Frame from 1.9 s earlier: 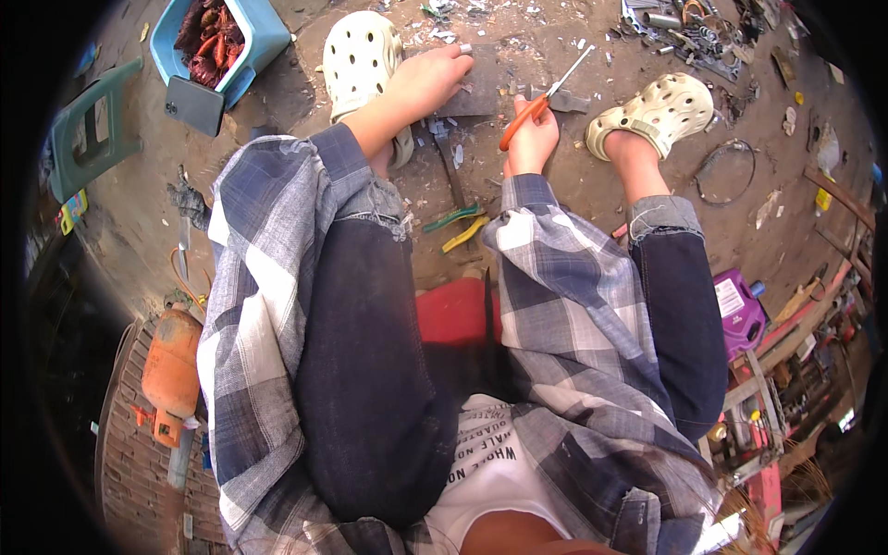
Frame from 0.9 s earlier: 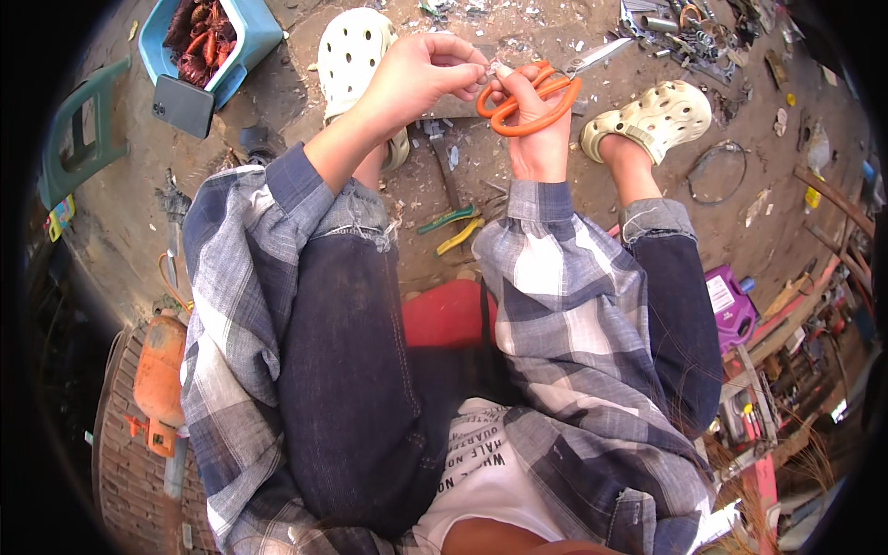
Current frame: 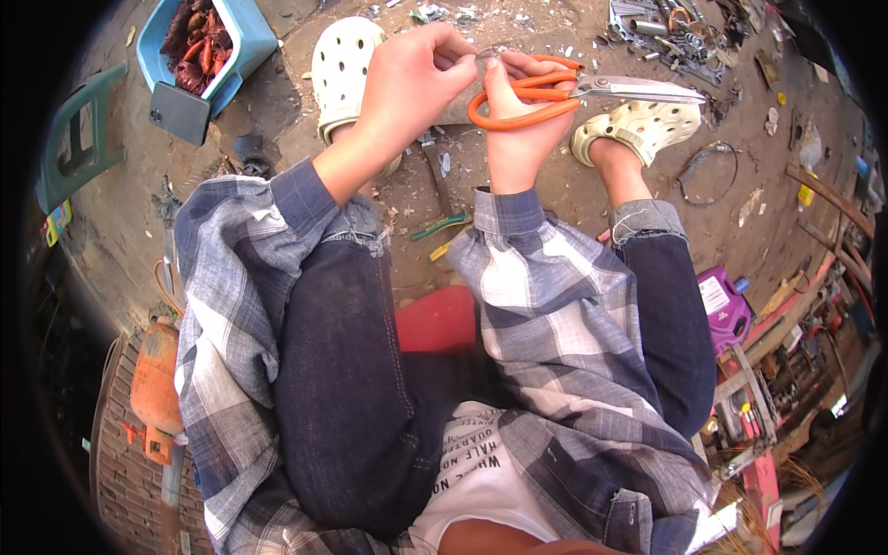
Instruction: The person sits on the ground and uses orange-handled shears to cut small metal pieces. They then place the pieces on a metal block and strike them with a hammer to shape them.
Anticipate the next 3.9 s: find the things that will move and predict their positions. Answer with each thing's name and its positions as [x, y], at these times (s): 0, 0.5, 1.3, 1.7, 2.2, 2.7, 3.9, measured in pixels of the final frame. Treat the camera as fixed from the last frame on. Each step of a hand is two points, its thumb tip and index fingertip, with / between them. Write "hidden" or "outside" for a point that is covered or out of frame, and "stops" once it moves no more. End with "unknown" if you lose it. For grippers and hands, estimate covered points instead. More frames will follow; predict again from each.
orange-handled shears: [569, 89] [541, 78] [538, 79] [537, 79] [518, 82] [451, 96] [569, 78]
small thin metal strip: [484, 54] [473, 66] [460, 60] [464, 71] [439, 54] [426, 38] [489, 55]
left hand: [471, 59]/[468, 53] [468, 79]/[458, 74] [445, 66]/[448, 66] [458, 81]/[458, 81] [432, 57]/[436, 57] [416, 38]/[420, 34] [463, 62]/[471, 48]
right hand: [495, 65]/[522, 64] [480, 72]/[504, 73] [483, 75]/[502, 75] [470, 79]/[486, 78] [456, 83]/[490, 77] [411, 112]/[463, 97] [508, 67]/[527, 72]

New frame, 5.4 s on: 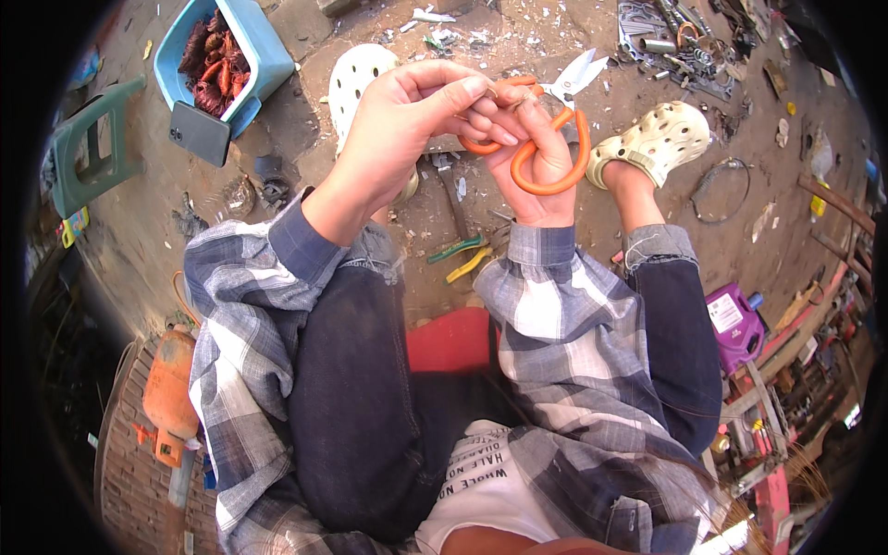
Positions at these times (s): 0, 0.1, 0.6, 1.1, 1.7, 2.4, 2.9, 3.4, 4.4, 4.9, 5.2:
orange-handled shears: [558, 105] [564, 101] [594, 114] [538, 114] [503, 101] [492, 104] [490, 103] [500, 98] [516, 85] stops
small thin metal strip: [495, 92] [518, 98] [524, 100] [483, 118] hidden hidden hidden hidden hidden hidden hidden
left hand: [477, 84]/[492, 91] [469, 65]/[481, 69] outside [397, 69]/[407, 63] [390, 70]/[399, 60] [393, 100]/[393, 89] [404, 36]/[391, 31] [360, 38]/[360, 32] [343, 57]/[325, 33] [436, 172]/[439, 142] [435, 171]/[441, 145]
right hand: [528, 102]/[516, 96] [528, 100]/[542, 101] [529, 105]/[545, 107] [488, 119]/[508, 123] [482, 111]/[497, 114] [475, 119]/[493, 120] [474, 118]/[488, 120] [486, 118]/[500, 122] [450, 58]/[454, 50] [393, 64]/[390, 57] [394, 60]/[392, 57]

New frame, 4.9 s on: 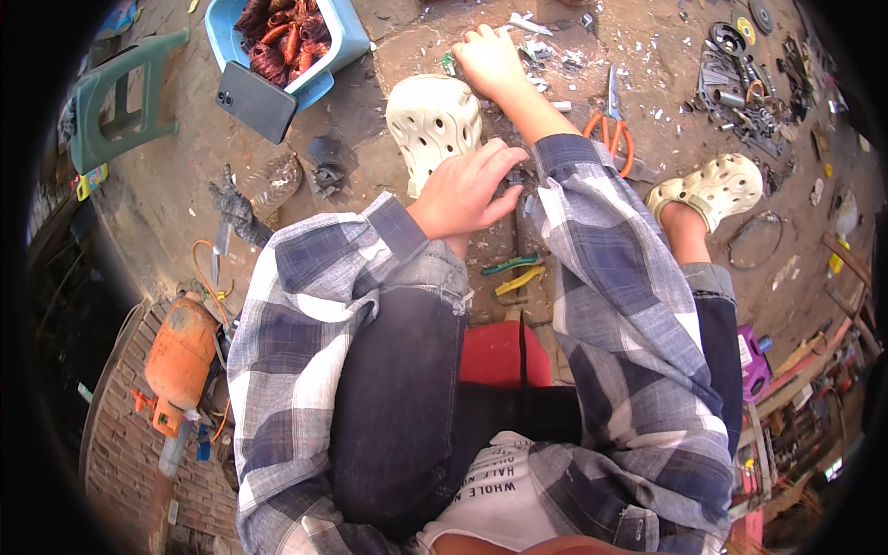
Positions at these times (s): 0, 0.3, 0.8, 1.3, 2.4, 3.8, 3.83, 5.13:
small flat silver metal piece: hidden hidden [473, 60] [533, 129] [558, 150] [558, 160] [558, 160] [547, 159]
left hand: [512, 189]/[522, 159] [510, 187]/[522, 162] [499, 155]/[499, 133] [518, 124]/[528, 112] [551, 144]/[554, 139] [548, 166]/[551, 152] [548, 167]/[550, 152] [538, 153]/[545, 148]
right hand: [465, 62]/[463, 54] [468, 59]/[466, 55] [482, 63]/[478, 78] [549, 145]/[540, 136] [571, 153]/[560, 146] [573, 158]/[560, 148] [573, 159]/[559, 149] [562, 148]/[548, 141]

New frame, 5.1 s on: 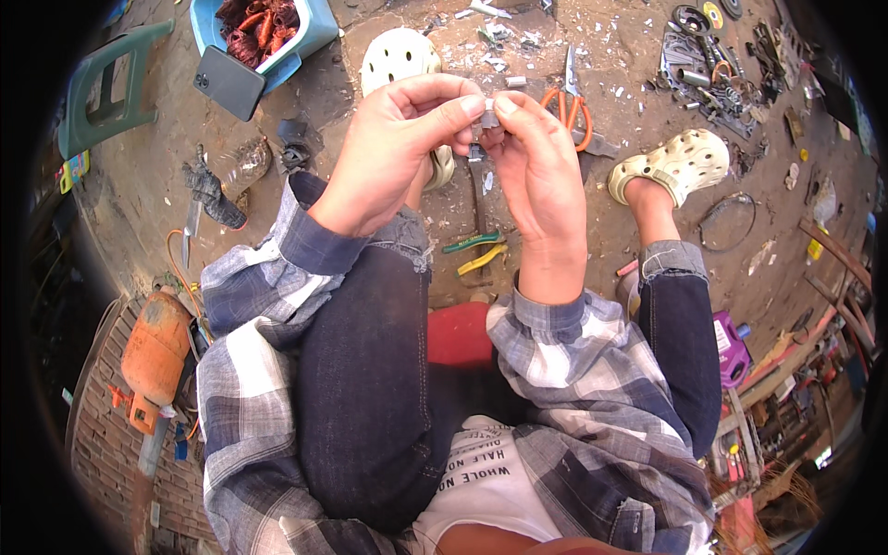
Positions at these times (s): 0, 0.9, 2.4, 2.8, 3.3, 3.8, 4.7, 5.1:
orange-handled shears: [569, 97] [569, 97] [569, 97] [569, 97] [566, 96] [605, 79] stops
wooden-handled hammer: [597, 147] [597, 147] [597, 147] [597, 147] [597, 147] [597, 147] [579, 123] [522, 111]
small steel socket: [516, 82] [516, 82] [494, 90] [511, 88] stops
small flat silver metal piece: [488, 112] [467, 112] hidden hidden hidden hidden hidden hidden
left hand: [477, 104]/[487, 102] [436, 96]/[438, 102] [439, 99]/[439, 104] [440, 98]/[440, 105] [438, 99]/[439, 104] [440, 103]/[441, 106] [466, 116]/[465, 108] [470, 116]/[468, 107]
right hand: [504, 102]/[491, 98] [481, 112]/[489, 105] [491, 92]/[501, 80] [506, 93]/[522, 83] [556, 117]/[577, 105] [654, 146]/[637, 136] [524, 184]/[521, 171] [489, 211]/[498, 189]

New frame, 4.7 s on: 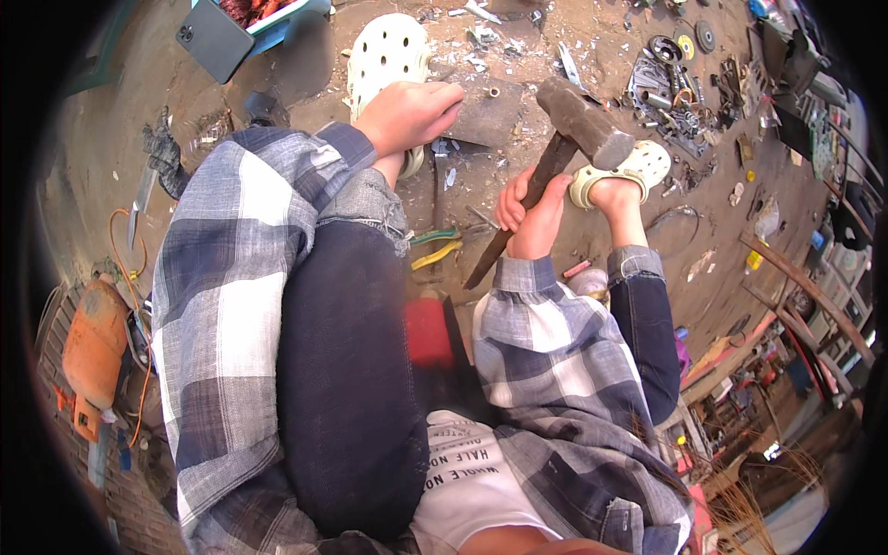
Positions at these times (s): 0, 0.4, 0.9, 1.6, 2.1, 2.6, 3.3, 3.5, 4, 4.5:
wooden-handled hammer: [577, 130] [530, 112] [575, 123] [529, 170] stops
small steel socket: [494, 92] [494, 92] [494, 92] [494, 92] [494, 92] [494, 92] [504, 39] [505, 36] [491, 95] [487, 105]
left hand: [455, 110]/[456, 102] [459, 110]/[459, 101] [464, 108]/[464, 99] [441, 106]/[445, 98] [447, 109]/[452, 101] [451, 111]/[455, 102] [448, 84]/[452, 81] [449, 92]/[453, 86] [488, 101]/[490, 83] [483, 103]/[484, 96]
right hand: [505, 182]/[497, 170] [472, 202]/[477, 184] [586, 147]/[578, 151] [547, 117]/[558, 117] [524, 69]/[532, 68] [511, 103]/[523, 101] [494, 45]/[517, 39] [500, 41]/[515, 37] [483, 115]/[498, 105] [497, 171]/[508, 182]

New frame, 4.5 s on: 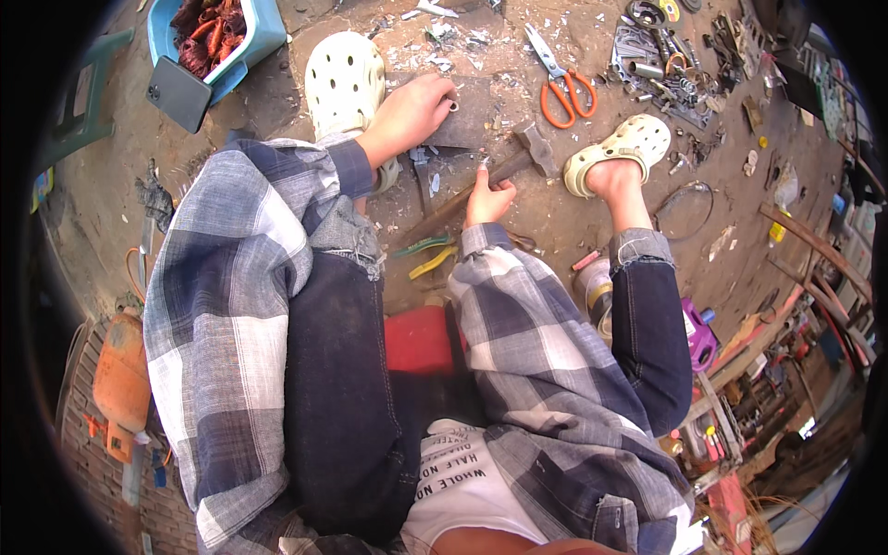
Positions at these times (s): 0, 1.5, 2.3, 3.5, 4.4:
left hand: [448, 103]/[448, 96] [442, 104]/[445, 94] [478, 94]/[486, 87] [408, 112]/[407, 104] [406, 62]/[411, 60]
right hand: [485, 168]/[499, 177] [501, 81]/[507, 79] [490, 98]/[499, 92] [481, 155]/[486, 151] [406, 137]/[429, 116]

